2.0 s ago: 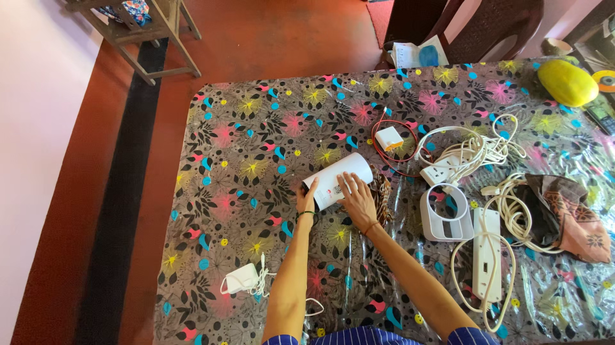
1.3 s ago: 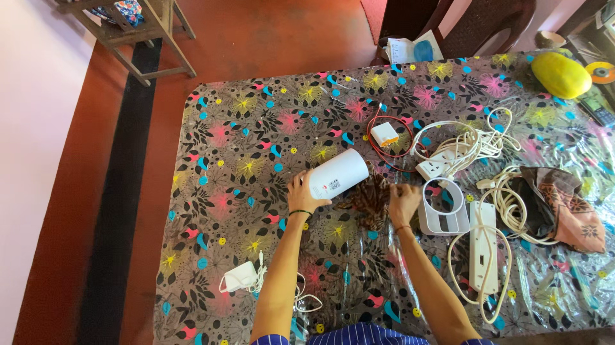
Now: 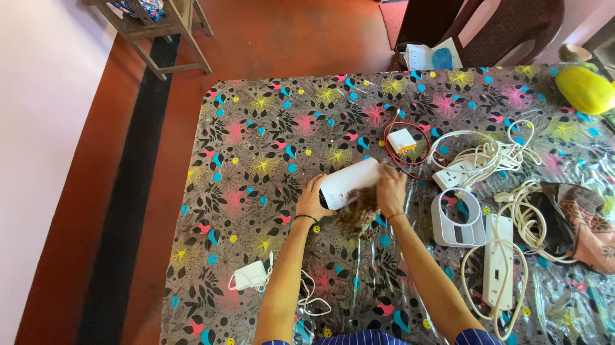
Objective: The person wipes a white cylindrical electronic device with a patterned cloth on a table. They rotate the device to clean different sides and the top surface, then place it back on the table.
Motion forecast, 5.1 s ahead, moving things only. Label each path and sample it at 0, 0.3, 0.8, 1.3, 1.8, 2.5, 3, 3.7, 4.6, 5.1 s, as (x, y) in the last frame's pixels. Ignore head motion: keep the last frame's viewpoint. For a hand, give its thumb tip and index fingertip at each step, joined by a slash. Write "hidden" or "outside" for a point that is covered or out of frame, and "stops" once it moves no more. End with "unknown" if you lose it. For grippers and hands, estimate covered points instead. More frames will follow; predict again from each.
white cylindrical device: (350, 182) (353, 182) (353, 183) (351, 187) (309, 190) (230, 230) (247, 212) (305, 190) (320, 179) (355, 178)
small brown patterned cloth: (359, 211) (370, 216) (371, 212) (341, 128) (259, 190) stops
pink and dark patterned cloth: (578, 221) (578, 221) (578, 221) (578, 221) (578, 221) (437, 199) (450, 178) (354, 268) (360, 241) (371, 240)
left hand: (333, 215)/(324, 175) (335, 217)/(324, 175) (333, 216)/(323, 174) (337, 216)/(325, 173) (298, 223)/(277, 184) (228, 259)/(200, 234) (241, 241)/(220, 213) (293, 224)/(281, 188) (307, 211)/(296, 176) (315, 201)/(321, 179)
right hand: (383, 178)/(381, 166) (362, 192)/(359, 179) (397, 188)/(394, 181) (307, 117)/(302, 108) (287, 172)/(286, 165) (417, 177)/(447, 157) (461, 162)/(469, 155) (341, 216)/(348, 217) (352, 192)/(351, 191) (328, 196)/(327, 185)

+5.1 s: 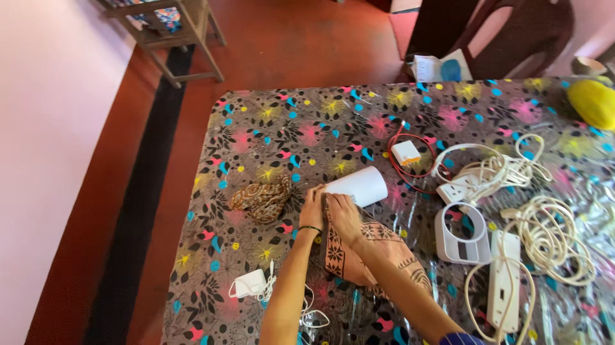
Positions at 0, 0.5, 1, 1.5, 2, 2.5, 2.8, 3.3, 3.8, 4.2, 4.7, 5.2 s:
white cylindrical device: (357, 189) (355, 188) (347, 196) (351, 190) (350, 190) (351, 190) (351, 187) (355, 186) (341, 182) (339, 177) (333, 180) (341, 177)
pink and dark patterned cloth: (370, 252) (375, 240) (379, 241) (375, 245) (370, 244) (374, 247) (367, 252) (371, 262) (367, 249) (357, 235) (354, 221) (356, 220)
left hand: (316, 211)/(323, 189) (319, 207)/(322, 190) (330, 222)/(324, 192) (321, 211)/(321, 189) (328, 219)/(323, 186) (333, 217)/(323, 183) (342, 203)/(322, 186) (347, 214)/(332, 175) (333, 193)/(318, 178) (324, 204)/(313, 179) (329, 208)/(308, 179) (318, 201)/(306, 178)
right hand: (329, 207)/(328, 195) (331, 200)/(335, 182) (357, 197)/(357, 179) (327, 228)/(323, 209) (344, 197)/(352, 177) (369, 193)/(388, 187) (336, 215)/(348, 207) (351, 233)/(346, 227) (367, 193)/(369, 185) (320, 199)/(313, 190) (356, 160)/(354, 156) (321, 203)/(312, 190)

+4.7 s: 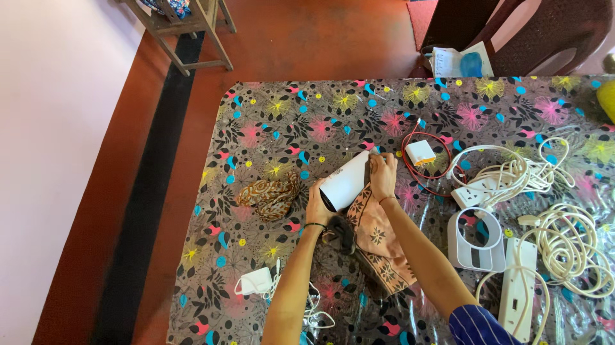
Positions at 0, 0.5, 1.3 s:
left hand: (342, 209)/(322, 179) (331, 202)/(320, 177) (340, 214)/(326, 180)
right hand: (374, 161)/(372, 156) (334, 205)/(326, 191) (383, 195)/(372, 164)

